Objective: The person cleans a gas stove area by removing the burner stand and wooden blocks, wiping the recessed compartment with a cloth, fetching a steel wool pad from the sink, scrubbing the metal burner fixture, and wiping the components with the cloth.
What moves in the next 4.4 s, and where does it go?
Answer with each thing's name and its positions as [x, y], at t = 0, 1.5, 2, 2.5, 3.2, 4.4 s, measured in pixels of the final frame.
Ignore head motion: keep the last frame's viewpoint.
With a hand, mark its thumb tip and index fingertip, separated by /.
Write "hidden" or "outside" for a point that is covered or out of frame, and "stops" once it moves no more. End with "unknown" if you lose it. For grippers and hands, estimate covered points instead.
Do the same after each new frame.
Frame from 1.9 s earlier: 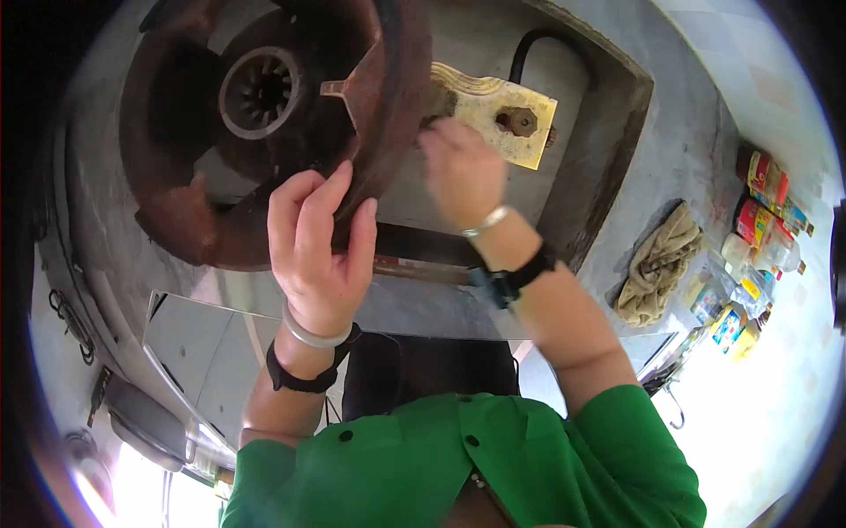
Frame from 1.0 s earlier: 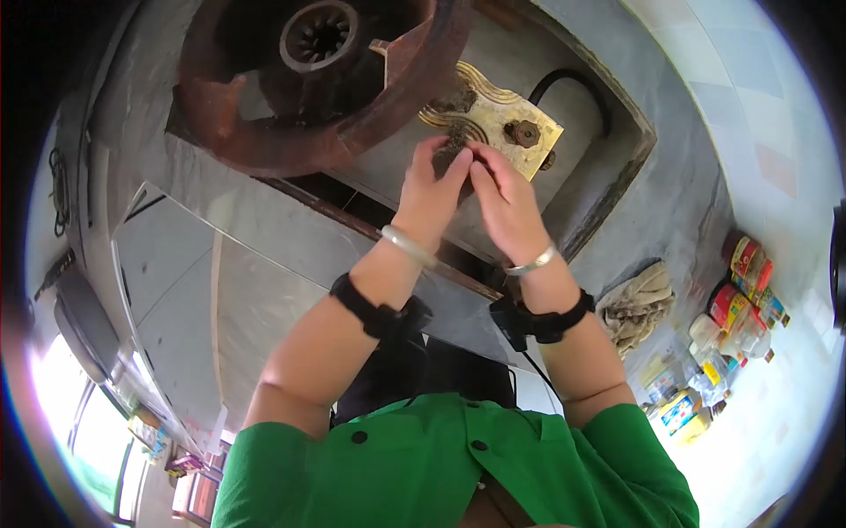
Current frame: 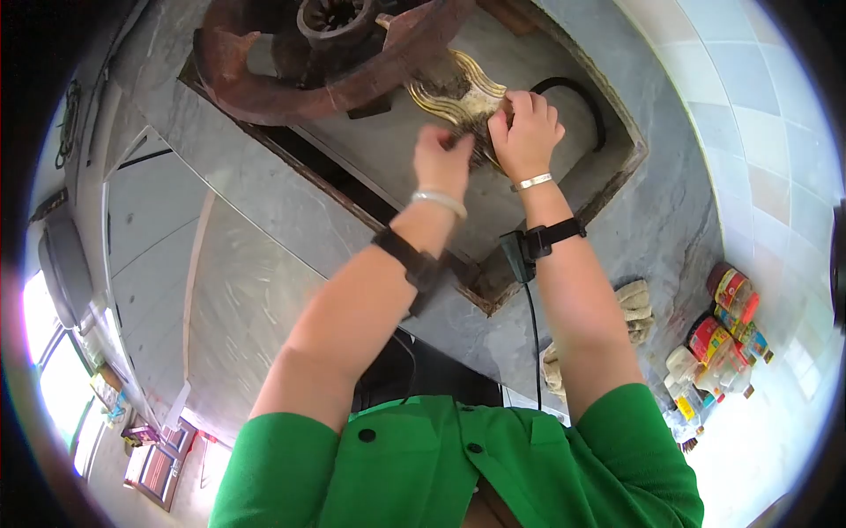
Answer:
steel wool pad: [468, 140] [450, 131] [427, 116] [447, 133] [416, 115] [407, 90]
left hand: [464, 139]/[443, 137] [440, 111]/[428, 115] [413, 98]/[405, 105] [430, 108]/[420, 113] [402, 97]/[395, 102] [420, 107]/[406, 74]

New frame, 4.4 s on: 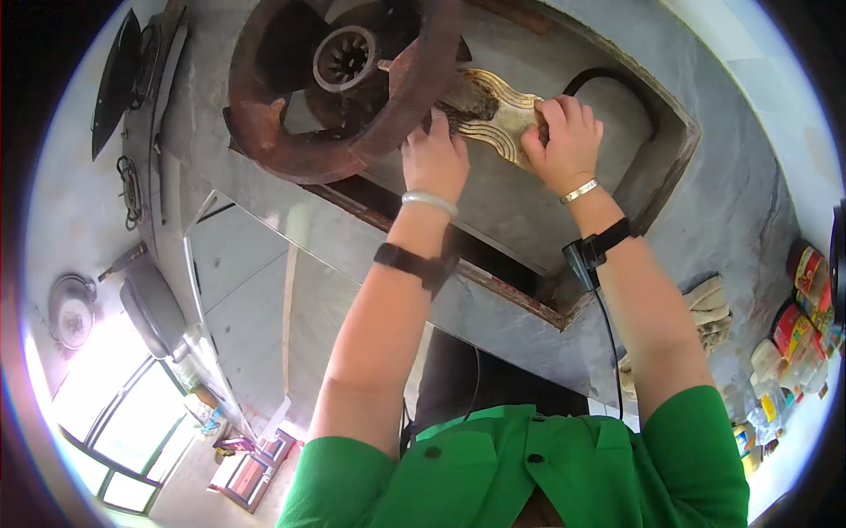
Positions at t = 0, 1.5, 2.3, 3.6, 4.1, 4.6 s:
steel wool pad: [439, 121] [523, 124] [455, 91] [512, 124] [484, 124] [557, 256]
left hand: [456, 135]/[434, 105] [522, 140]/[520, 128] [473, 112]/[455, 96] [509, 143]/[507, 114] [500, 147]/[501, 110] [571, 279]/[564, 232]
right hand: [534, 130]/[538, 110] [546, 116]/[547, 111] [543, 119]/[546, 110] [542, 118]/[546, 111] [544, 119]/[546, 111] [699, 321]/[734, 302]

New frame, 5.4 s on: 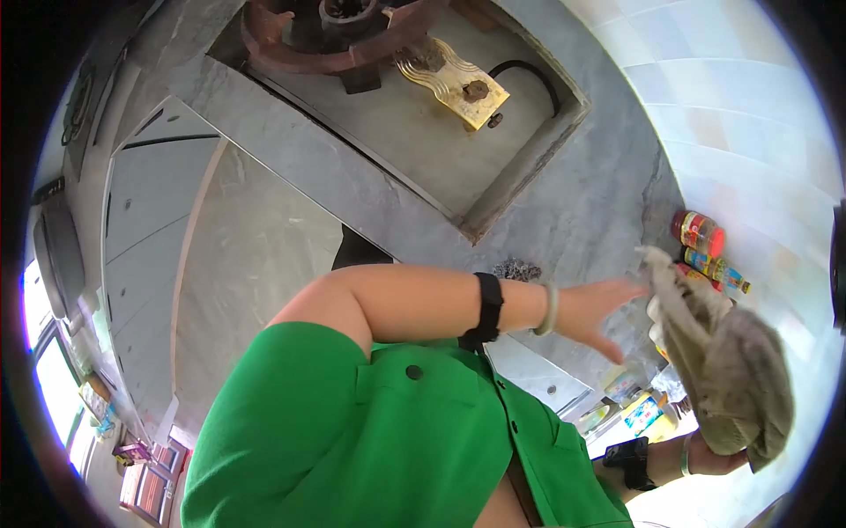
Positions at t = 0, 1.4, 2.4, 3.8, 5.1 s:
beige cleaning cloth: [730, 370] [461, 98] [458, 104] [462, 103] [484, 109]
left hand: [617, 363]/[649, 289] [398, 66]/[395, 72] [424, 100]/[424, 96] [425, 91]/[415, 81] [461, 130]/[467, 128]
right hand: [757, 444]/[766, 406] [440, 44]/[439, 36] [471, 49]/[479, 50] [477, 56]/[479, 51] [500, 96]/[505, 82]

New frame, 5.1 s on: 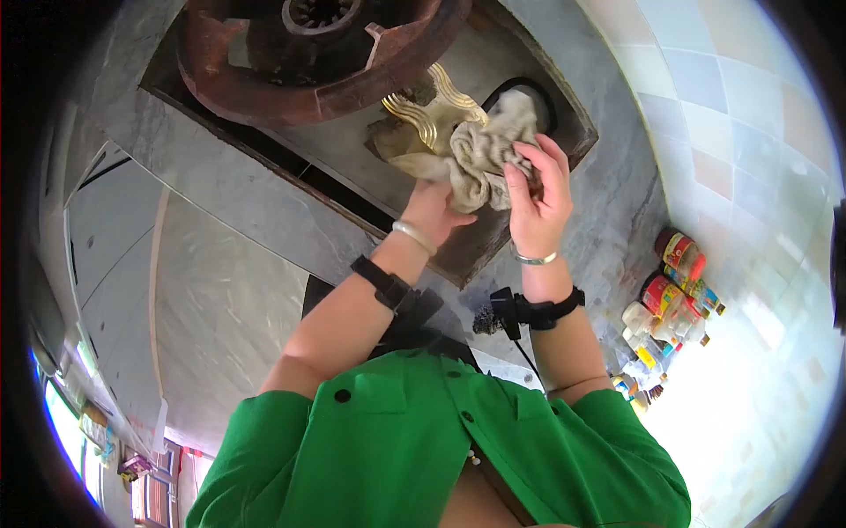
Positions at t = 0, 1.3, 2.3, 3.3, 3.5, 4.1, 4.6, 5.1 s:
beige cleaning cloth: [482, 156] [451, 184] [477, 151] [459, 188] [456, 210] [332, 162] [450, 204] [368, 149]
left hand: [451, 170]/[456, 161] [454, 161]/[465, 154] [454, 139]/[458, 136] [450, 183]/[455, 176] [459, 174]/[467, 175] [310, 266]/[325, 224] [282, 307]/[285, 280] [290, 312]/[295, 291]
right hand: [511, 165]/[520, 148] [458, 189]/[461, 169] [519, 133]/[528, 125] [470, 184]/[478, 171] [460, 211]/[484, 200] [334, 163]/[354, 135] [441, 224]/[421, 221] [368, 146]/[383, 104]

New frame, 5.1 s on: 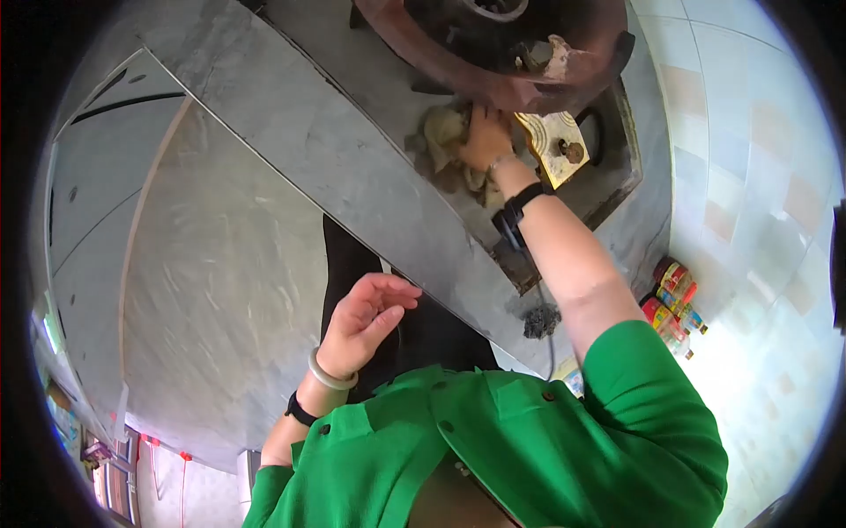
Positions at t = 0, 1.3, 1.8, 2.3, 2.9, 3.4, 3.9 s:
rusty gas burner with brass plate: [522, 55] [522, 55] [532, 33] [550, 29] [562, 29] [562, 21] [571, 28]
beige cleaning cloth: [452, 145] [514, 213] [522, 207] [576, 165] [558, 113] [546, 72] [511, 189]
left hand: [400, 312]/[406, 287] [551, 141]/[523, 142] [567, 115]/[567, 123] [584, 115]/[582, 124] [595, 111]/[596, 123] [596, 110]/[597, 123] [604, 101]/[600, 112]
right hand: [455, 143]/[476, 105] [520, 222]/[548, 200] [513, 189]/[529, 180] [547, 170]/[575, 160] [570, 116]/[576, 116] [529, 73]/[543, 58] [512, 169]/[513, 148]

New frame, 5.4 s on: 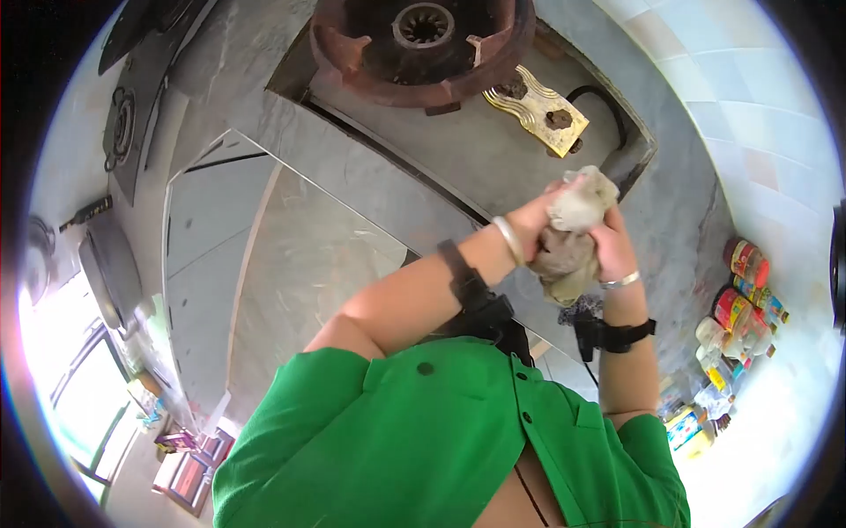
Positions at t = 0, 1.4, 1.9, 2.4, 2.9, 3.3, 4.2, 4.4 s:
rusty gas burner with brass plate: [456, 59] [436, 34] [454, 39] [467, 50] stops
steel wool pad: [578, 312] [578, 312] [578, 312] [578, 312] [578, 312] [578, 312] [614, 376] [590, 389]
beige cleaning cloth: [572, 235] [307, 59] [345, 89] [439, 136] [512, 148] [559, 197] [576, 295] [555, 303]
left hand: [570, 185]/[588, 190] [308, 50]/[288, 63] [375, 91]/[355, 89] [450, 130]/[420, 123] [527, 173]/[509, 141] [547, 198]/[556, 183] [559, 322]/[582, 313] [532, 321]/[554, 319]
right hand: [577, 217]/[586, 178] [483, 49]/[480, 51] [508, 43]/[499, 45] [571, 75]/[548, 83] [669, 238]/[648, 219] [674, 319]/[667, 298] [615, 374]/[619, 368] [594, 391]/[598, 384]

